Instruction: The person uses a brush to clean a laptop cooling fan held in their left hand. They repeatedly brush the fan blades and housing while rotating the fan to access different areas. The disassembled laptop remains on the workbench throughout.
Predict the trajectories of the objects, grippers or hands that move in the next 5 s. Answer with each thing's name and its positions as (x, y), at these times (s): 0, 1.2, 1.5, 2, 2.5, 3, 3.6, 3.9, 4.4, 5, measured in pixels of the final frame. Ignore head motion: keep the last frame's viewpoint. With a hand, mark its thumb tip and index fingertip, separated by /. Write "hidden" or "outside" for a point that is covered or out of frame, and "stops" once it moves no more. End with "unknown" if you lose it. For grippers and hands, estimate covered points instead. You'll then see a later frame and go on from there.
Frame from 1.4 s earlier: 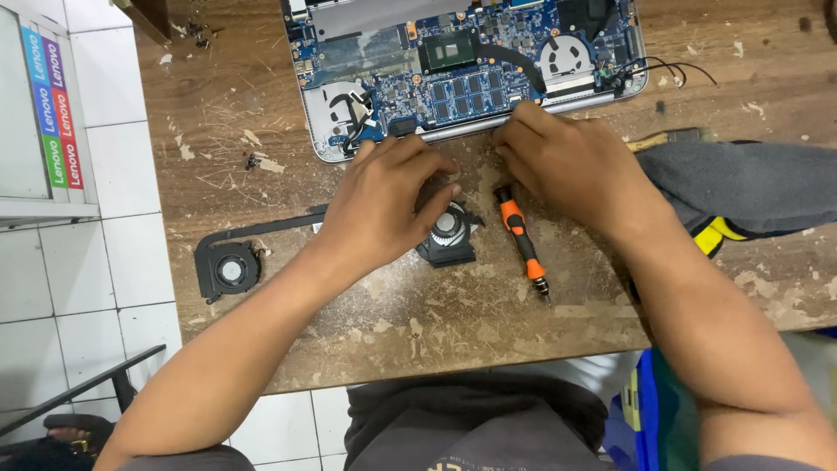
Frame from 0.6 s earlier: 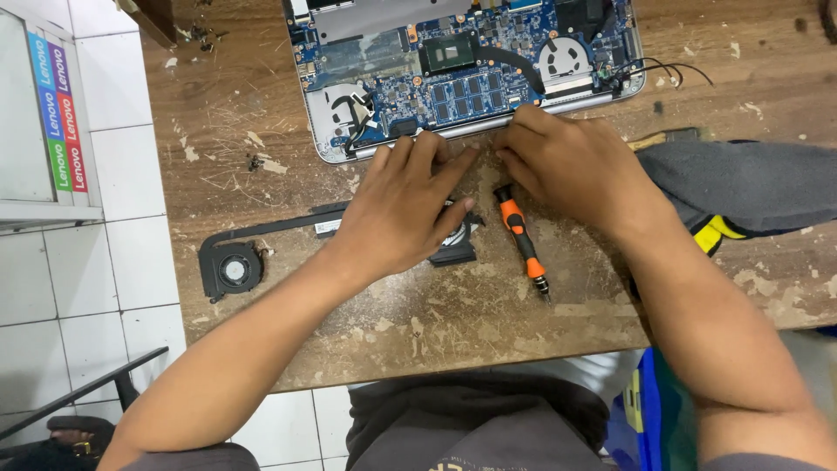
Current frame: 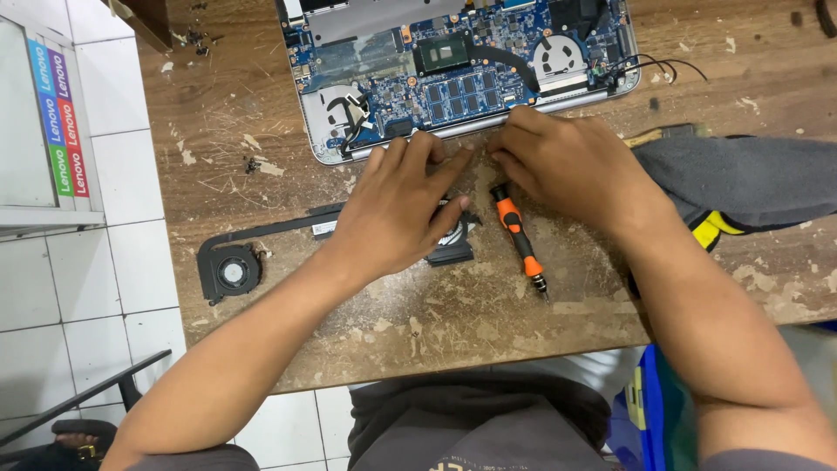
small silver and black cooling fan: (450, 232) (450, 232) (450, 232) (445, 213) (445, 212) (446, 212) (447, 210) (456, 203) stops
wooden brush with red-tipped handle: (641, 139) (590, 149) (619, 145) (623, 143) (597, 151) (512, 203) (542, 179) (548, 171) (519, 196) (516, 193)
orange and black screwdriver: (519, 238) (519, 238) (519, 238) (519, 238) (519, 238) (519, 238) (610, 251) (641, 263) (653, 274) (653, 274)
black heat pipe assembly with fan: (282, 226) (282, 226) (282, 226) (282, 226) (282, 226) (262, 226) (246, 241) stops
gray and yellow cloth: (736, 188) (756, 192) (753, 231) (767, 205) stops
left hand: (463, 201)/(464, 159) (472, 205)/(469, 169) (460, 290)/(463, 172) (448, 266)/(450, 179) (446, 260)/(454, 190) (443, 258)/(446, 180) (444, 245)/(437, 174) (459, 234)/(445, 177) (463, 238)/(462, 177) (464, 243)/(458, 185)
right hand: (499, 153)/(505, 152) (546, 148)/(553, 142) (635, 196)/(658, 144) (666, 168)/(663, 128) (638, 181)/(635, 166) (511, 245)/(498, 234) (547, 216)/(552, 211) (518, 209)/(513, 191) (490, 218)/(500, 211) (500, 216)/(494, 207)

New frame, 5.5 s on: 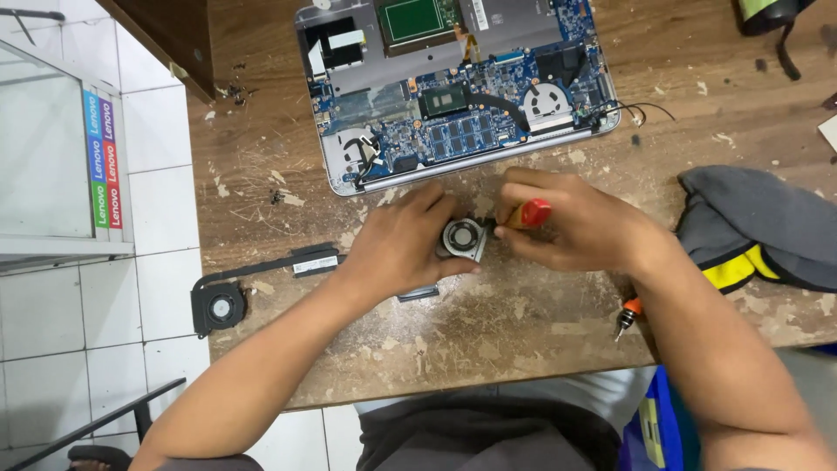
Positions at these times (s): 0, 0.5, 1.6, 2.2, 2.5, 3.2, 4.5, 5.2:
small silver and black cooling fan: (463, 237) (464, 242) (447, 242) (462, 242) (464, 244) (461, 243) (453, 247) (448, 239)
wooden brush with red-tipped handle: (519, 218) (518, 227) (476, 234) (494, 216) (496, 215) (487, 229) (478, 233) (482, 250)
left hand: (477, 274)/(452, 220) (472, 287)/(452, 229) (449, 276)/(449, 229) stops
right hand: (510, 237)/(503, 225) (505, 248)/(482, 237) (450, 254)/(457, 248) (477, 231)/(494, 228) (475, 227)/(486, 226) (463, 240)/(461, 238) (461, 254)/(455, 254) (473, 258)/(454, 267)

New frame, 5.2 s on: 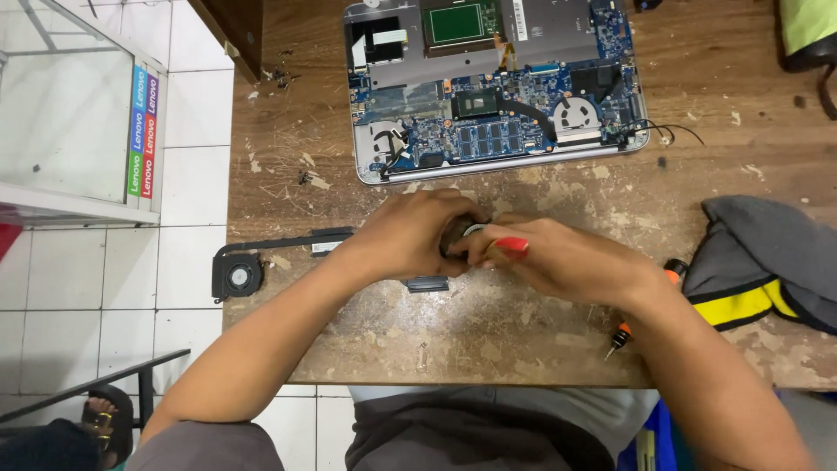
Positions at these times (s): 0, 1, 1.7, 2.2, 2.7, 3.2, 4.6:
small silver and black cooling fan: (464, 235) (482, 243) (480, 244) (482, 242) (480, 243) (480, 243) (460, 245)
wooden brush with red-tipped handle: (497, 247) (555, 219) (529, 234) (536, 228) (530, 222) (528, 221) (498, 243)
left hand: (462, 270)/(480, 221) (470, 273)/(484, 218) (467, 267)/(482, 218) (468, 265)/(482, 218) (468, 266)/(482, 217) (464, 269)/(480, 219) (457, 271)/(466, 237)
right hand: (488, 255)/(468, 261) (533, 246)/(516, 237) (512, 252)/(499, 244) (523, 247)/(505, 236) (512, 237)/(523, 235) (507, 237)/(516, 240) (475, 261)/(464, 257)

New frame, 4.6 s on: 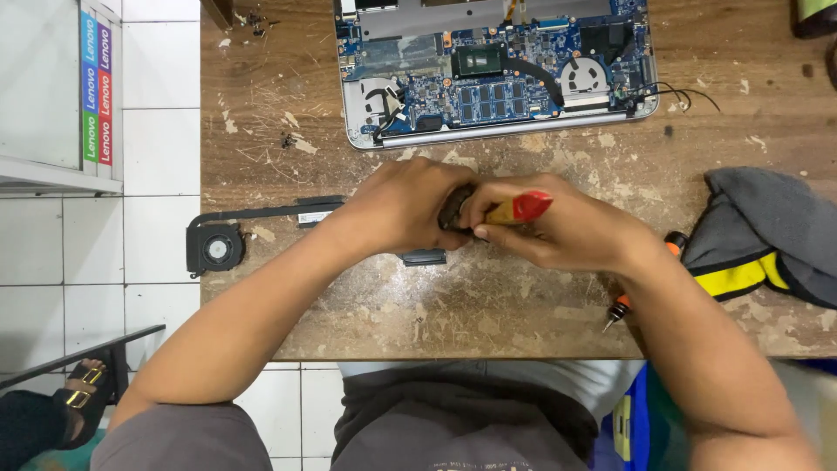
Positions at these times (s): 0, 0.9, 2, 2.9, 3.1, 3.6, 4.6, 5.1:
small silver and black cooling fan: (462, 215) (476, 217) (466, 217) (474, 222) (469, 222) (476, 218) (478, 219) (463, 216)
wooden brush with red-tipped handle: (506, 212) (525, 200) (491, 195) (484, 199) (491, 203) (503, 197) (495, 191) (492, 202)
right hand: (480, 232)/(469, 227) (491, 217)/(484, 216) (465, 208)/(477, 207) (464, 207)/(474, 203) (469, 218)/(475, 213) (484, 204)/(489, 205) (479, 204)/(477, 202) (475, 228)/(468, 224)

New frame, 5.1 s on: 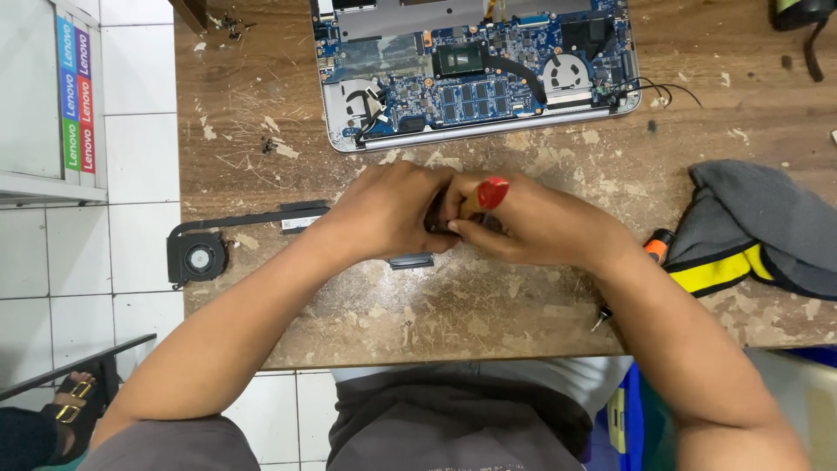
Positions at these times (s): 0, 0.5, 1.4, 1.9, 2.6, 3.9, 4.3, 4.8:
small silver and black cooling fan: (447, 217) (467, 219) (469, 219) (467, 218) (449, 219) (446, 213) (466, 218) (464, 216)
wooden brush with red-tipped handle: (476, 203) (492, 183) (538, 198) (515, 204) (479, 201) (476, 209) (506, 207) (509, 213)
left hand: (448, 243)/(445, 209) (450, 244)/(450, 202) (456, 247)/(463, 194) (458, 249)/(467, 194) (449, 244)/(452, 199) (446, 243)/(449, 204) (452, 245)/(458, 197) (453, 246)/(460, 195)
right hand: (459, 229)/(453, 226) (469, 200)/(477, 206) (489, 207)/(489, 196) (485, 224)/(482, 215) (448, 197)/(465, 201) (444, 214)/(461, 224) (483, 228)/(492, 228) (476, 238)/(478, 238)

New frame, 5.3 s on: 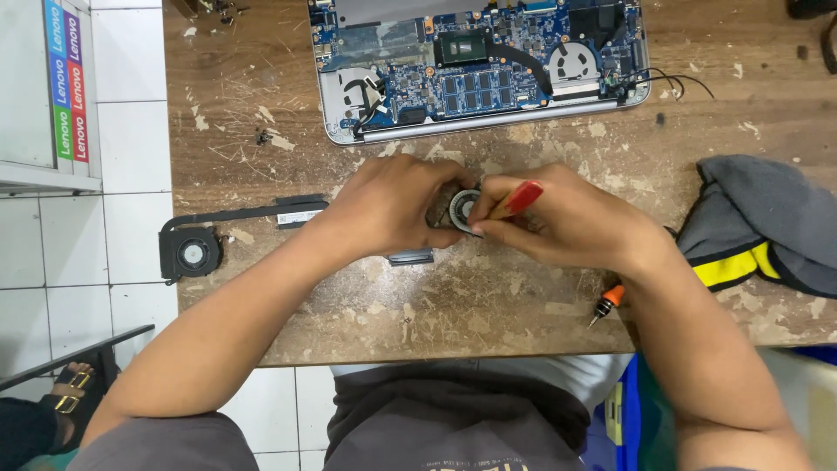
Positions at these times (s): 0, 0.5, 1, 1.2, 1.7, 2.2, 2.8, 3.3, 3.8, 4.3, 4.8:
small silver and black cooling fan: (466, 211) (471, 212) (466, 217) (459, 218) (459, 218) (468, 212) (466, 215) (469, 214) (469, 215) (465, 214) (448, 212)
wooden brush with red-tipped handle: (505, 208) (557, 151) (491, 193) (487, 192) (487, 195) (537, 176) (490, 181) (513, 168) (500, 170) (484, 194) (478, 214)
left hand: (455, 240)/(463, 185) (458, 242)/(460, 189) (454, 242)/(452, 200) (453, 240)/(450, 202) (450, 242)/(451, 203) (452, 240)/(457, 194) (453, 238)/(455, 194) (456, 242)/(460, 191) (455, 240)/(458, 191) (449, 242)/(451, 196) (445, 243)/(447, 203)
right hand: (481, 231)/(480, 229) (501, 169)/(510, 161) (457, 203)/(459, 198) (454, 213)/(452, 207) (461, 215)/(457, 211) (483, 204)/(480, 197) (465, 194)/(472, 194) (485, 187)/(494, 196) (471, 186)/(483, 185) (463, 204)/(463, 198) (454, 225)/(451, 220)

